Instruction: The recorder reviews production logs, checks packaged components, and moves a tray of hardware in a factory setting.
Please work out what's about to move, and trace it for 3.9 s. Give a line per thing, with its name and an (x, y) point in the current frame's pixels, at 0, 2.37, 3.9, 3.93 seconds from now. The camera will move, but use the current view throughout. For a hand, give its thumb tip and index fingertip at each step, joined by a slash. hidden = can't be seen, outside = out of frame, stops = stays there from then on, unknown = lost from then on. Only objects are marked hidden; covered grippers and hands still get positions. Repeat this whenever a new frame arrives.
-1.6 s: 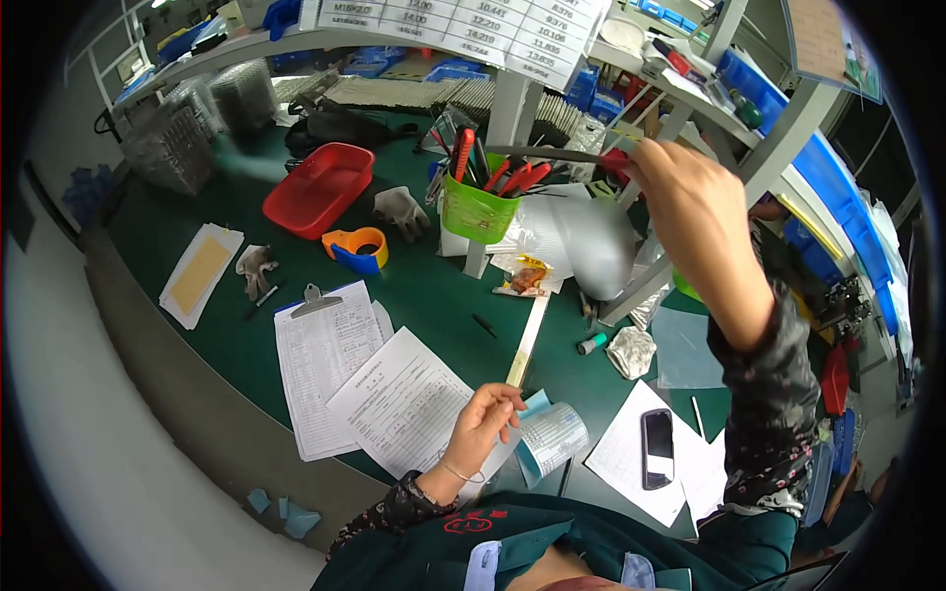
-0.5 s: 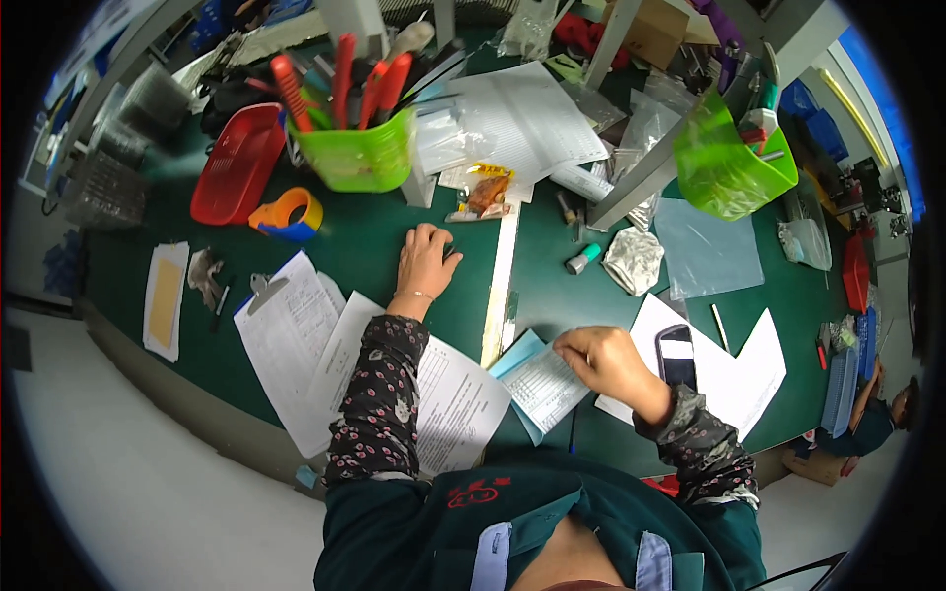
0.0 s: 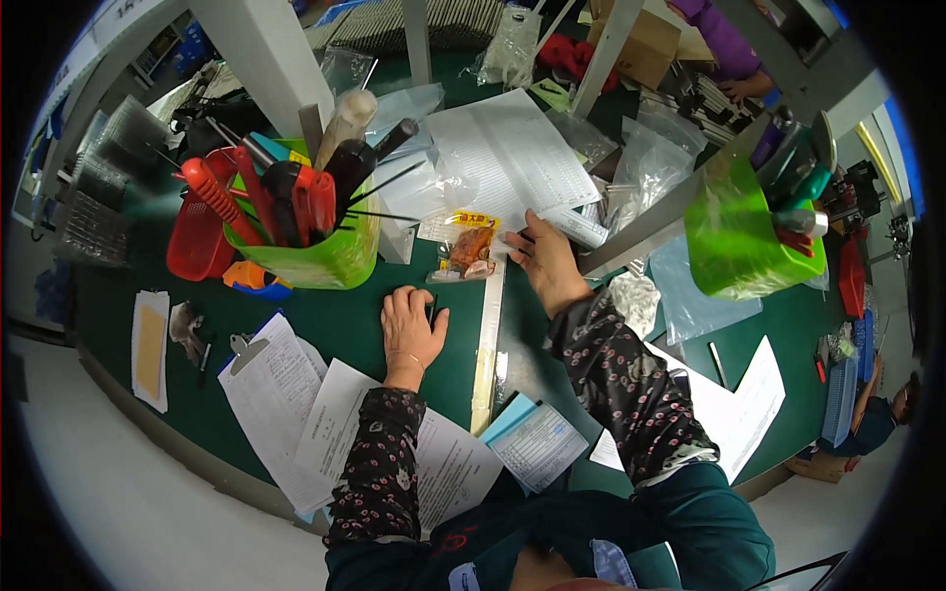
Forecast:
white printed log sheet: (510, 155) (589, 354) (797, 440) (794, 443)
left hand: (442, 312)/(427, 301) (359, 422)/(341, 407) (711, 459)/(717, 432) (704, 454)/(710, 427)
right hand: (532, 213)/(526, 218) (684, 407)/(681, 383) (772, 469)/(772, 464) (772, 471)/(773, 466)

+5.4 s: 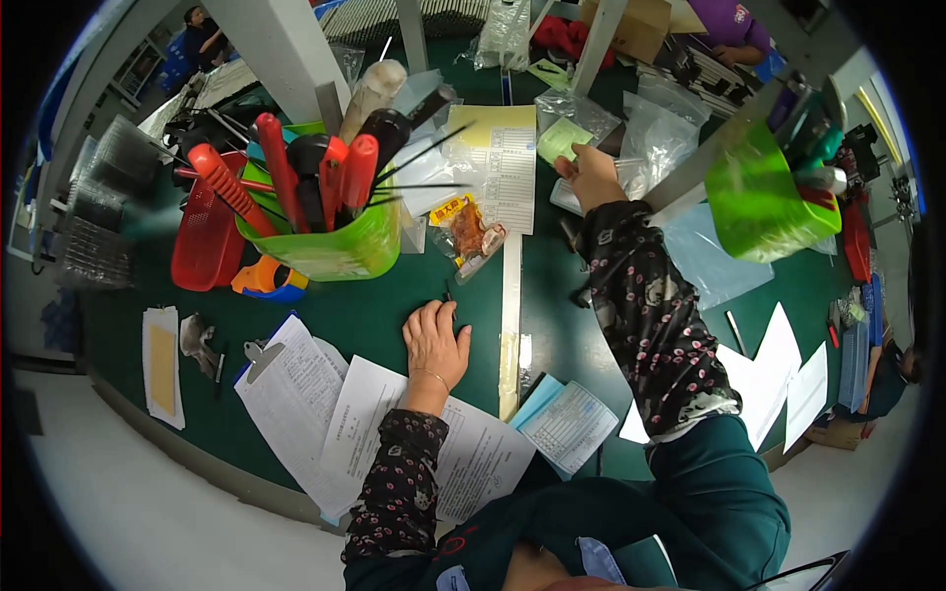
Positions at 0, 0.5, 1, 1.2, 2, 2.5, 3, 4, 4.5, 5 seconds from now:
clear bag with green label: (569, 130) (545, 113) (562, 157) (553, 174) (518, 214) (453, 323) (473, 332) stops
yellow and white paper form: (492, 163) (492, 163) (492, 163) (492, 163) (492, 163) (492, 163) (492, 163) (483, 158) (507, 114) (473, 118)
right hand: (570, 146)/(569, 145) (568, 119)/(556, 114) (585, 155)/(564, 143) (591, 165)/(567, 150) (564, 237)/(541, 249) (518, 238)/(505, 224) (520, 170)/(528, 160) (501, 171)/(531, 159) (531, 138)/(538, 129) (488, 144)/(489, 149)

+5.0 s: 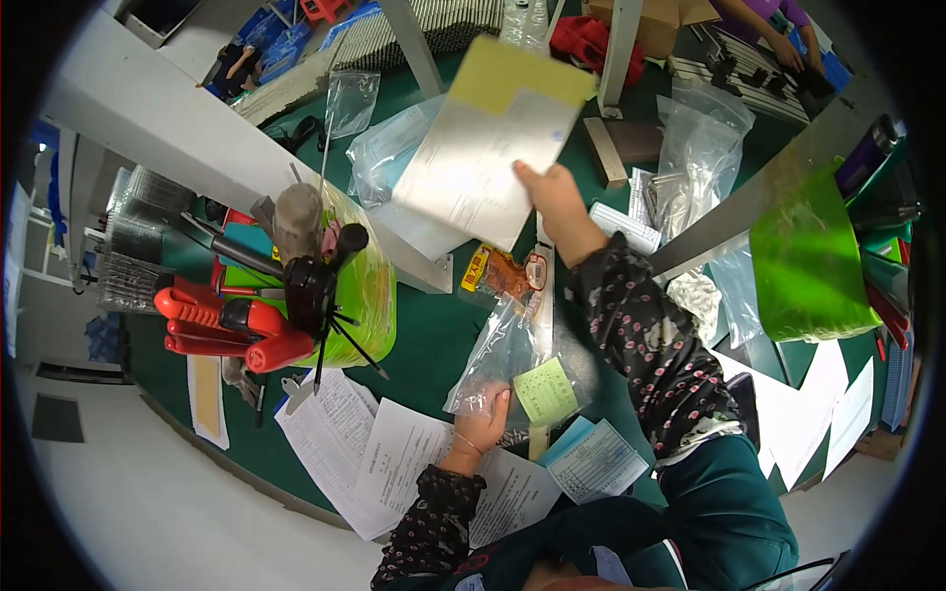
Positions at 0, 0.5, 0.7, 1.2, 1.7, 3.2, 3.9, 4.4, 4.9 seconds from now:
clear bag with green label: (513, 369) (513, 369) (539, 390) (520, 346) (499, 395) (568, 550) (606, 537) (544, 560) outside
yellow and white paper form: (495, 143) (449, 143) (552, 460) hidden hidden (546, 514) hidden hidden hidden
left hand: (505, 395)/(506, 391) (501, 387)/(502, 382) (498, 375)/(498, 370) (499, 356)/(496, 353) (483, 413)/(490, 412) (563, 560)/(569, 557) (602, 552)/(597, 548) (536, 569)/(539, 568) outside
right hand: (519, 166)/(521, 170) (501, 189)/(503, 169) (603, 345)/(595, 327) unknown

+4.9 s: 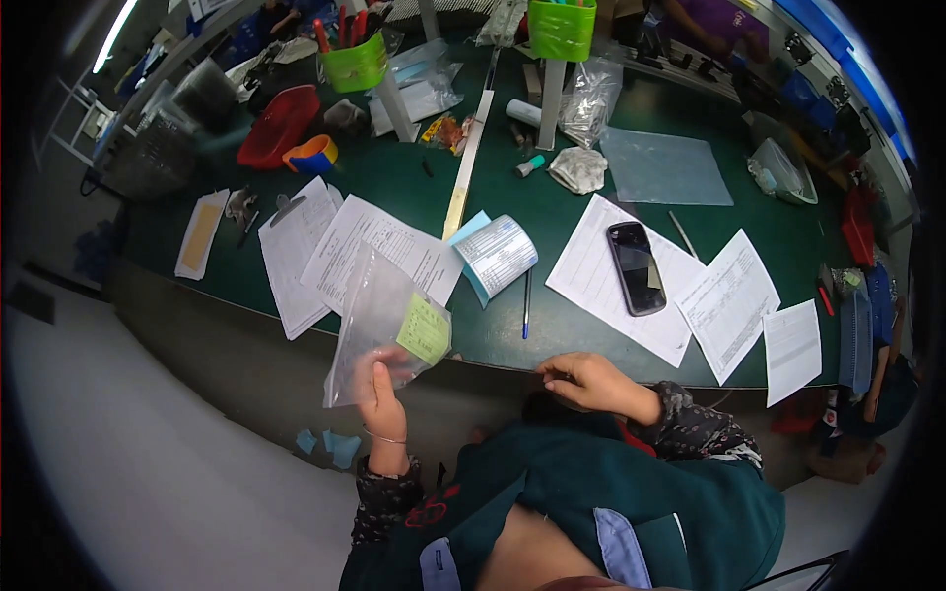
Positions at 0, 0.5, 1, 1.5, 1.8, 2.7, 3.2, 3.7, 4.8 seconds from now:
clear bag with green label: (387, 328) (406, 169) (443, 115) (457, 119) stops
clear bag of metal rods: (591, 100) (591, 100) (591, 100) (591, 100) (591, 91) (721, 71) (570, 329) (570, 350) (546, 354)
left hand: (377, 364)/(391, 354) (381, 208)/(396, 203) (439, 136)/(439, 133) (425, 186)/(407, 173) (379, 238)/(360, 223) (537, 220)/(527, 164) (568, 369)/(576, 336) (576, 354)/(570, 334) (555, 369)/(545, 355)
right hand: (553, 386)/(544, 370) (613, 244)/(607, 234) (602, 251)/(600, 241) (599, 106)/(631, 101) (579, 78)/(626, 89) (710, 110)/(716, 98) (612, 329)/(610, 320) (695, 356)/(696, 343) (598, 179)/(596, 169)

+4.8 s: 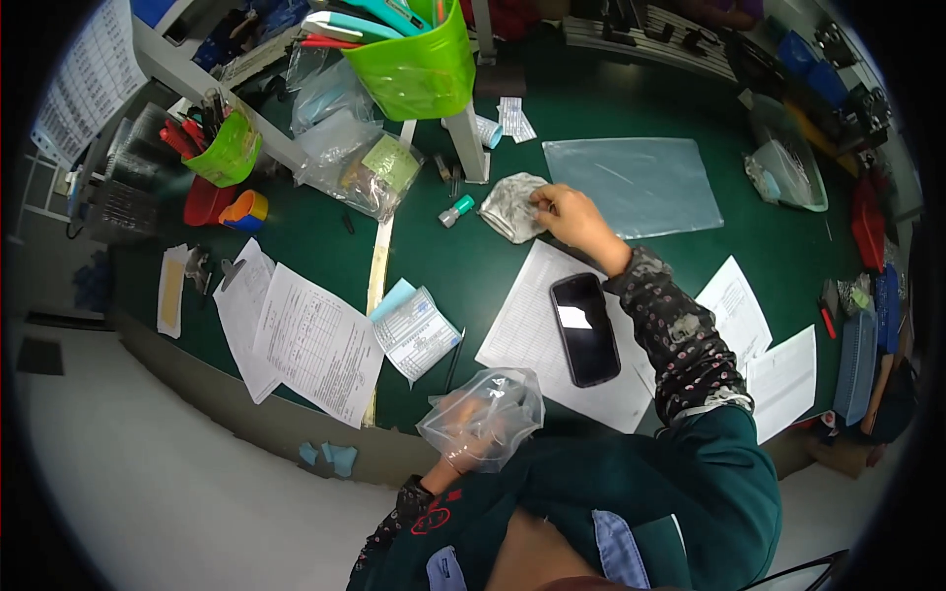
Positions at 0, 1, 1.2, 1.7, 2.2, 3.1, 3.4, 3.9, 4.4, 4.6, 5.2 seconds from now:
clear bag of metal rods: (483, 418) (494, 416) (494, 415) (488, 385) (474, 433) (545, 491) (535, 484) (530, 484) (638, 514) (676, 530) (732, 527)
small white printed label slip: (514, 120) (514, 107) (515, 131) (653, 284) (657, 445) (601, 553) (605, 542) (640, 482) (676, 521) (716, 535) (759, 533)
red plastic stool: (600, 467) (600, 467) (600, 467) (600, 467) (600, 467) (600, 467) (654, 519) (682, 451) (704, 416) stops
left hand: (494, 432)/(485, 416) (505, 419)/(495, 390) (510, 418)/(499, 386) (499, 411)/(487, 374) (466, 428)/(457, 426) (549, 496)/(546, 490) (545, 500)/(548, 498) (541, 498)/(539, 495) (639, 514)/(657, 490) (678, 529)/(689, 510) (734, 528)/(732, 525)
right hand: (537, 218)/(536, 203) (529, 126)/(530, 111) (545, 143)/(540, 133) (648, 264)/(649, 264) (628, 434)/(621, 419) (597, 540)/(600, 536) (599, 534)/(602, 531) (624, 474)/(626, 471) (659, 510)/(661, 503) (699, 522)/(704, 513) (754, 549)/(762, 542)

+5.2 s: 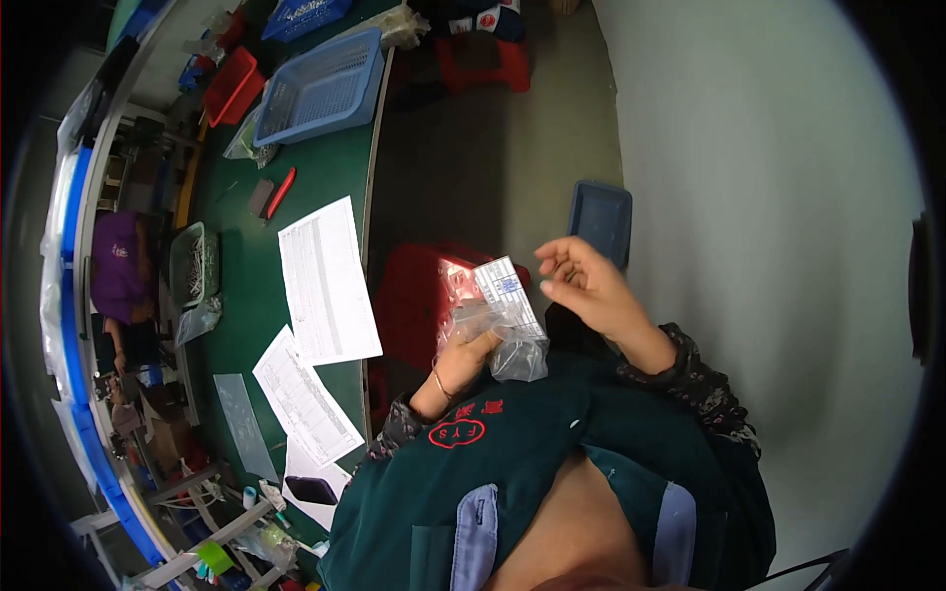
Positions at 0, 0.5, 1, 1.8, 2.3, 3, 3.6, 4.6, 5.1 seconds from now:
clear bag of metal rods: (500, 340) (499, 243) (474, 107) outside outside outside outside outside outside
small white printed label slip: (504, 293) (493, 202) (485, 83) outside outside outside outside outside outside
left hand: (502, 335)/(511, 323) (493, 235)/(503, 231) (476, 102)/(484, 102) outside outside outside outside outside outside
right hand: (547, 286)/(542, 259) (894, 219)/(890, 144) unknown

